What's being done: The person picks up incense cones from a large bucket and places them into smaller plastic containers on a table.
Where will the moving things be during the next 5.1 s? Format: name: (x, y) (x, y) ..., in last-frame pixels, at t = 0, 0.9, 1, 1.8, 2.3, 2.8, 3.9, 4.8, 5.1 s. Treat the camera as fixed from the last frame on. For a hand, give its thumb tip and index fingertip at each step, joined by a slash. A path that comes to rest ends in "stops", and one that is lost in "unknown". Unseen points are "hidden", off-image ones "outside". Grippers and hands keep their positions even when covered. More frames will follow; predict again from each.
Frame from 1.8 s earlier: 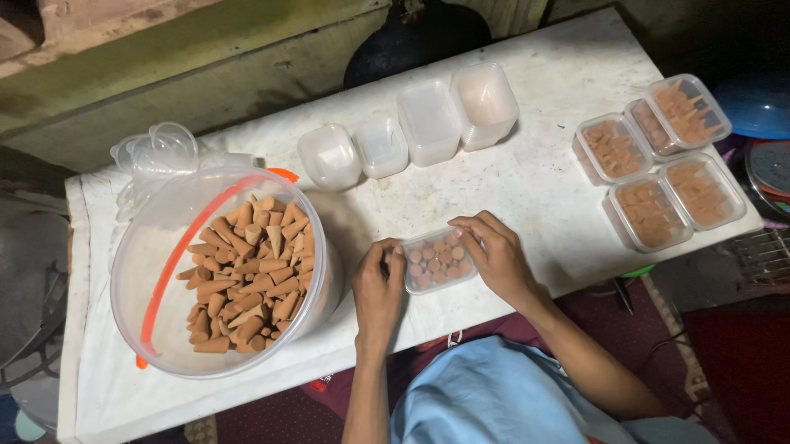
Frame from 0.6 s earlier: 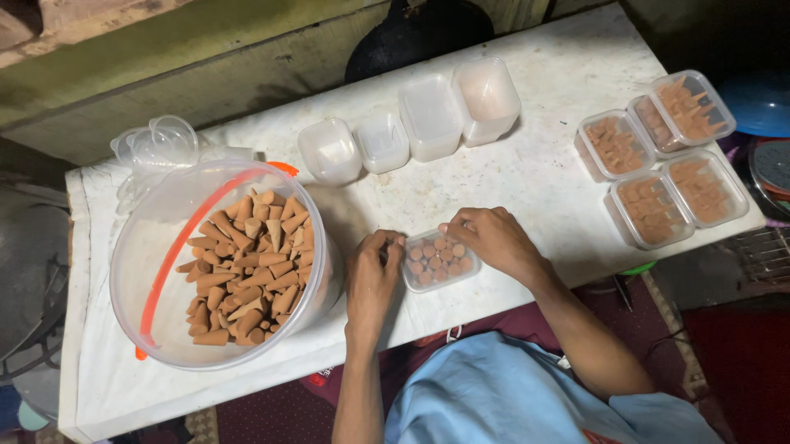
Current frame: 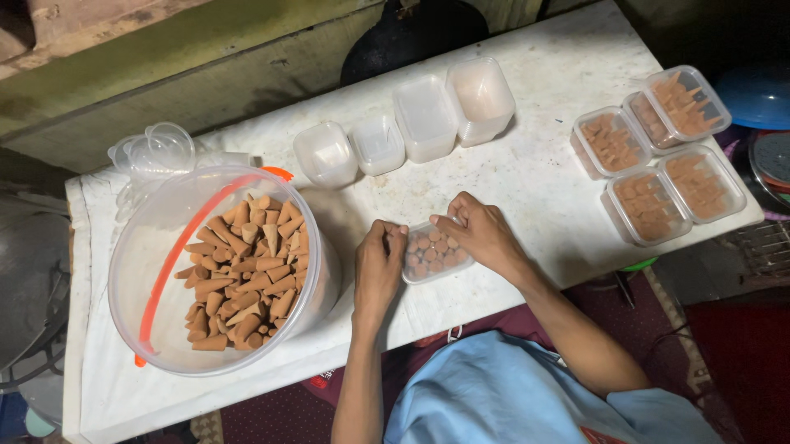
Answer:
clear lidded container filled with incense cones: (437, 250) (435, 249) (436, 249) (435, 250) (438, 248) (431, 243) stops
left hand: (401, 226)/(401, 242) (397, 222)/(407, 233) (399, 221)/(408, 236) (405, 221)/(398, 234) (395, 216)/(397, 237) (388, 215)/(391, 235) (388, 224)/(394, 246) (414, 260)/(386, 219) (425, 264)/(389, 220)
right hand: (440, 221)/(450, 224) (446, 209)/(444, 230) (445, 206)/(447, 226) (420, 219)/(429, 234) (443, 207)/(458, 227) (440, 207)/(455, 225) (453, 204)/(456, 219) (455, 255)/(448, 231) (446, 256)/(447, 214)

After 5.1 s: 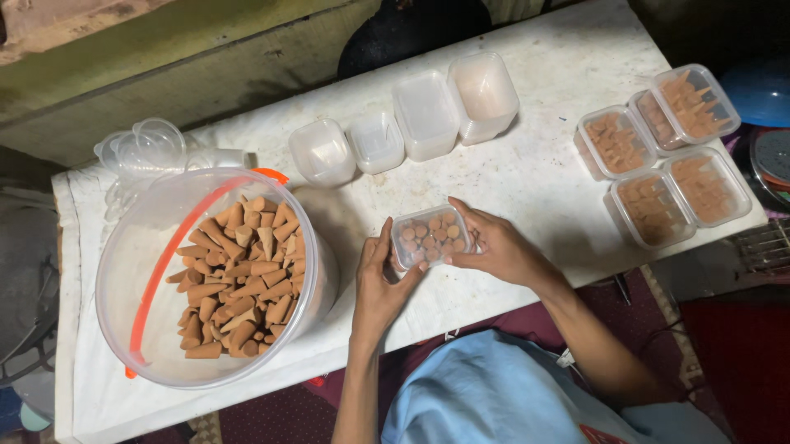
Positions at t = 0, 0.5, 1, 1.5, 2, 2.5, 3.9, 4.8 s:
clear lidded container filled with incense cones: (431, 238) (432, 236) (430, 237) (431, 236) (434, 240) (438, 246) (446, 241) (525, 200)
left hand: (423, 266)/(387, 219) (450, 252)/(389, 218) (422, 256)/(389, 213) (389, 225)/(399, 226) (395, 226)/(400, 232) (410, 220)/(407, 235) (446, 273)/(404, 213) (503, 214)/(491, 187)
right hand: (446, 259)/(447, 215) (461, 255)/(452, 200) (461, 253)/(452, 203) (458, 215)/(448, 202) (451, 208)/(449, 193) (428, 217)/(445, 202) (459, 261)/(459, 202) (521, 236)/(560, 195)

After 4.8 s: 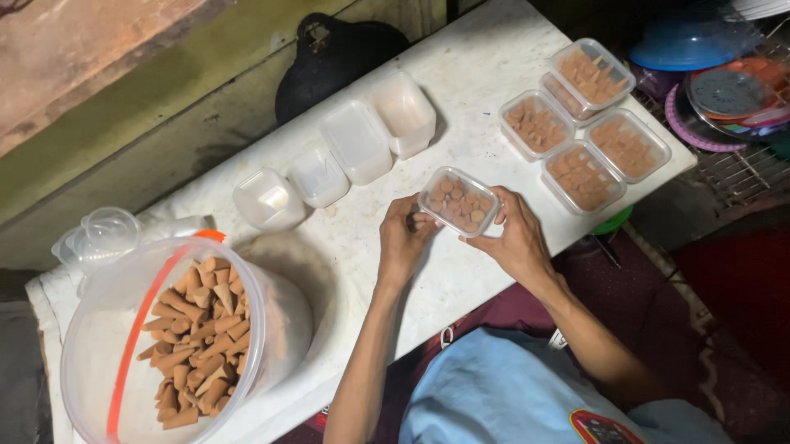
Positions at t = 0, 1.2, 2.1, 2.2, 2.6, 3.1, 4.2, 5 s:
clear lidded container filled with incense cones: (459, 202) (637, 132) stops
open clear rectangular plastic container: (400, 107) (400, 107) (400, 107) (400, 107) (400, 107) (398, 114) (398, 232) (383, 266)
left hand: (443, 220)/(427, 197) (581, 149)/(606, 107) (586, 152)/(608, 110) (587, 152)/(610, 110) (525, 167)/(539, 152) (371, 144)/(366, 123) (351, 230)/(354, 231) (328, 288)/(337, 282)
right hand: (468, 236)/(491, 189) (631, 171)/(675, 139) (630, 170)/(669, 148) (629, 171)/(670, 144) (611, 177)/(633, 151) (431, 130)/(434, 118) (402, 214)/(392, 204) (387, 238)/(380, 222)

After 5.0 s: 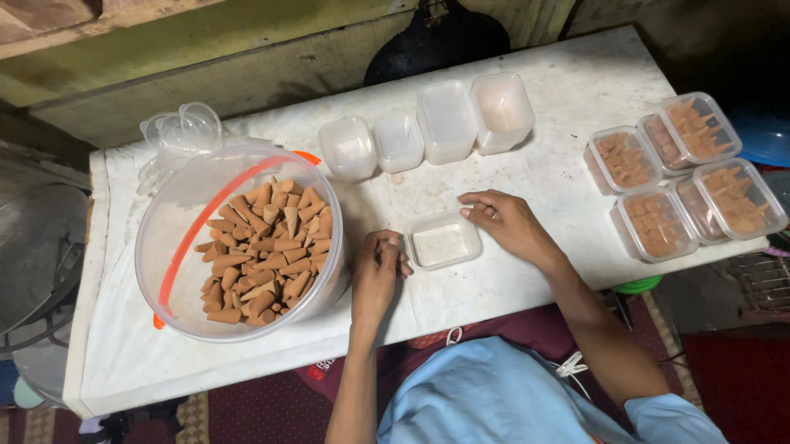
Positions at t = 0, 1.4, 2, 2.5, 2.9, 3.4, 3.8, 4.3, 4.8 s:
left hand: (392, 241)/(399, 240) (206, 259)/(208, 276) (194, 254)/(199, 255) (203, 260)/(211, 242) (247, 271)/(255, 251) (257, 283)/(266, 262) (222, 265)/(237, 249) (218, 279)/(229, 256) (234, 272)/(236, 270)
right hand: (465, 213)/(459, 197) (281, 197)/(282, 198) (267, 218)/(270, 215) (265, 212)/(267, 200) (288, 220)/(276, 207) (289, 199)/(280, 196) (298, 191)/(300, 211) (301, 250)/(302, 252) (283, 262)/(295, 242)

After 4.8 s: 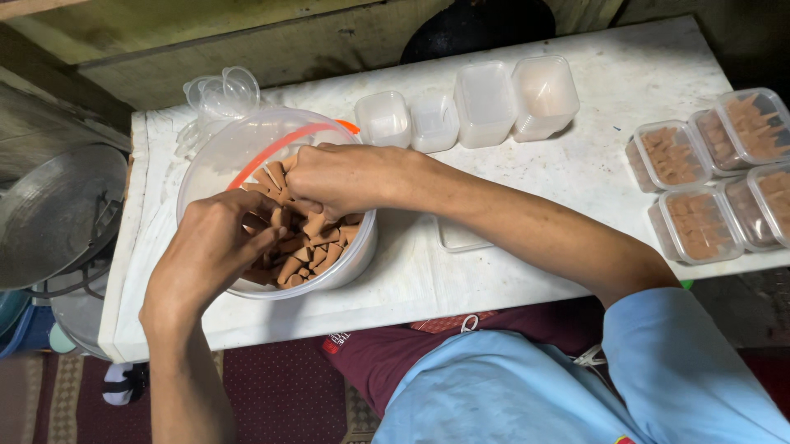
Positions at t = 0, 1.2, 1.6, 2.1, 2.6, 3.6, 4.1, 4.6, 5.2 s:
brown incense cone: (279, 218) (455, 220) (428, 240) (281, 228) hidden hidden hidden hidden hidden
brown incense cone: hidden (483, 203) (437, 182) (348, 195) hidden hidden hidden hidden hidden
left hand: (271, 234)/(273, 232) (454, 220)/(452, 213) (426, 251)/(424, 235) (270, 227)/(266, 226) (275, 220)/(294, 204) (242, 208)/(245, 193) (235, 214)/(242, 197) (263, 222)/(259, 211) (265, 229)/(274, 217)
right hand: (318, 230)/(331, 211) (490, 203)/(492, 203) (453, 178)/(445, 168) (346, 192)/(340, 179) (371, 163)/(362, 175) (324, 153)/(322, 154) (318, 171)/(320, 167) (319, 181)/(324, 176) (324, 180)/(327, 176)

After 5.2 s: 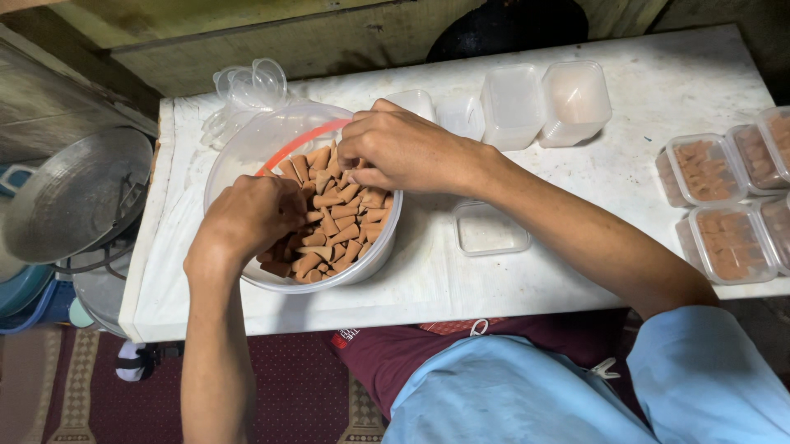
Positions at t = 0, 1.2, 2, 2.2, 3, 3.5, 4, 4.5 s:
brown incense cone: hidden (485, 233) hidden hidden (461, 222) stops
brown incense cone: hidden (504, 203) hidden hidden (473, 221) stops
left hand: (288, 224)/(297, 212) (484, 234)/(484, 231) (465, 223)/(462, 216) (466, 222)/(463, 215) (453, 268)/(453, 254) (263, 231)/(273, 209) (275, 248)/(274, 231) (269, 234)/(277, 213)
right hand: (351, 179)/(354, 175) (510, 204)/(504, 197) (480, 216)/(484, 220) (480, 214)/(486, 220) (488, 157)/(486, 155) (361, 208)/(346, 201) (339, 211)/(331, 201) (337, 171)/(335, 165)

